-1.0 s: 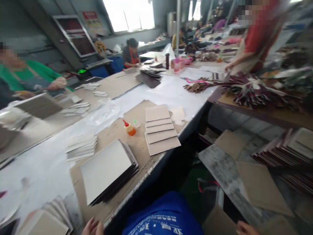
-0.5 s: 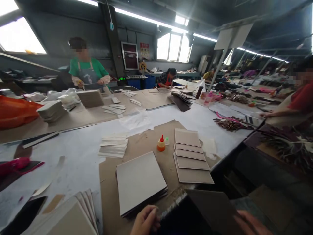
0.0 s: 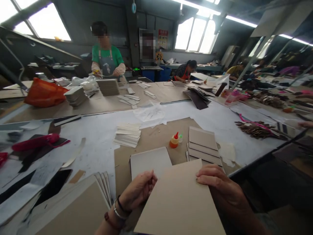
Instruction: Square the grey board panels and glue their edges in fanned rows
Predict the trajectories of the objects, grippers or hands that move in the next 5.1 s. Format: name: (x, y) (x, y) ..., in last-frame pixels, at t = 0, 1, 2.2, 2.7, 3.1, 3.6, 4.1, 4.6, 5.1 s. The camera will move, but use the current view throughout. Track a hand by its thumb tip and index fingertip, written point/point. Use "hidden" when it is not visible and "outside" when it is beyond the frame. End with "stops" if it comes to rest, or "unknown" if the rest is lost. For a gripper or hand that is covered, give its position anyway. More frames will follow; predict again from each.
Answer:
grey-brown board sheet: (179, 201) (177, 172) (153, 173) stops
left hand: (153, 170)/(155, 179) (144, 176)/(143, 179) (135, 187)/(134, 193) stops
right hand: (206, 185)/(199, 185) (184, 152)/(178, 153) (171, 171)/(174, 174) stops

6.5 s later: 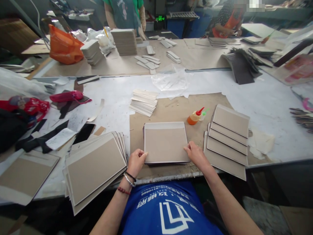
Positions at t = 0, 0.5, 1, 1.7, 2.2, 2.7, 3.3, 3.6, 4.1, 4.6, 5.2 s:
grey-brown board sheet: (166, 145) (166, 145) (166, 145) (166, 145) (166, 145) (166, 144) (165, 144) (164, 144) (165, 141) (166, 142) (157, 143)
white-faced panel with dark edging: (165, 125) (165, 125) (165, 125) (165, 125) (165, 125) (165, 125) (165, 125) (163, 126) (165, 119) (165, 116) (157, 120)
left hand: (148, 153)/(145, 157) (148, 153)/(145, 157) (148, 153)/(144, 156) (148, 152)/(144, 155) (147, 153)/(144, 147) (145, 155)/(151, 147) (145, 155)/(150, 147) (147, 154)/(145, 146) (147, 154)/(144, 146) (144, 153)/(143, 148) (137, 149)/(139, 145)
right hand: (186, 148)/(187, 149) (186, 148)/(187, 149) (186, 148)/(188, 149) (186, 148)/(187, 149) (186, 148)/(188, 149) (184, 143)/(186, 143) (168, 141)/(169, 131) (187, 144)/(186, 140) (193, 143)/(191, 136) (191, 145)/(187, 140) (177, 143)/(175, 141)

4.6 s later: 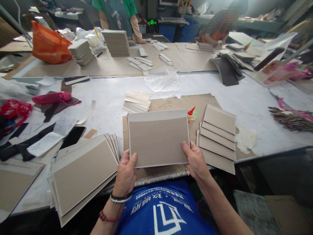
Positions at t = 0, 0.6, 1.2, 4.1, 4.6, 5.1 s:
grey-brown board sheet: (159, 142) (155, 145) (148, 147) hidden (129, 117) (129, 117)
white-faced panel with dark edging: (157, 116) (151, 121) (147, 122) hidden (128, 106) (128, 106)
grey-brown board sheet: hidden hidden hidden outside outside (247, 200)
left hand: (137, 153)/(136, 148) (130, 150)/(132, 146) (123, 148)/(124, 145) unknown
right hand: (183, 143)/(180, 138) (169, 142)/(168, 140) (162, 141)/(159, 143) outside unknown

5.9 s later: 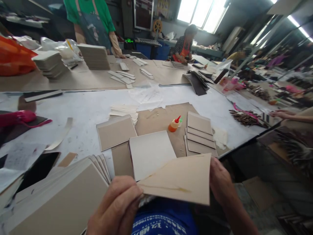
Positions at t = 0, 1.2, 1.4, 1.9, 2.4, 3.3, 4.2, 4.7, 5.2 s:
grey-brown board sheet: (180, 179) (154, 147) (155, 151) (154, 154) stops
left hand: (139, 199)/(146, 193) (133, 157)/(131, 160) (137, 160)/(135, 164) (136, 163)/(136, 167) (136, 163)/(135, 168) (137, 163)/(135, 168) (136, 163)/(135, 169) (137, 163)/(134, 168) (136, 167)/(139, 157)
right hand: (208, 158)/(199, 157) (181, 151)/(176, 152) (177, 153)/(178, 155) (173, 154)/(176, 158) stops

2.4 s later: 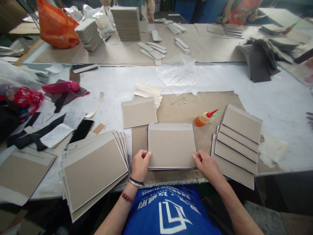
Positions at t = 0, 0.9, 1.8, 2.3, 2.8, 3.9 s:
left hand: (151, 152)/(150, 156) (152, 153)/(150, 155) (151, 152)/(150, 156) (152, 153)/(149, 156) (151, 155)/(155, 147) (152, 157)/(163, 151)

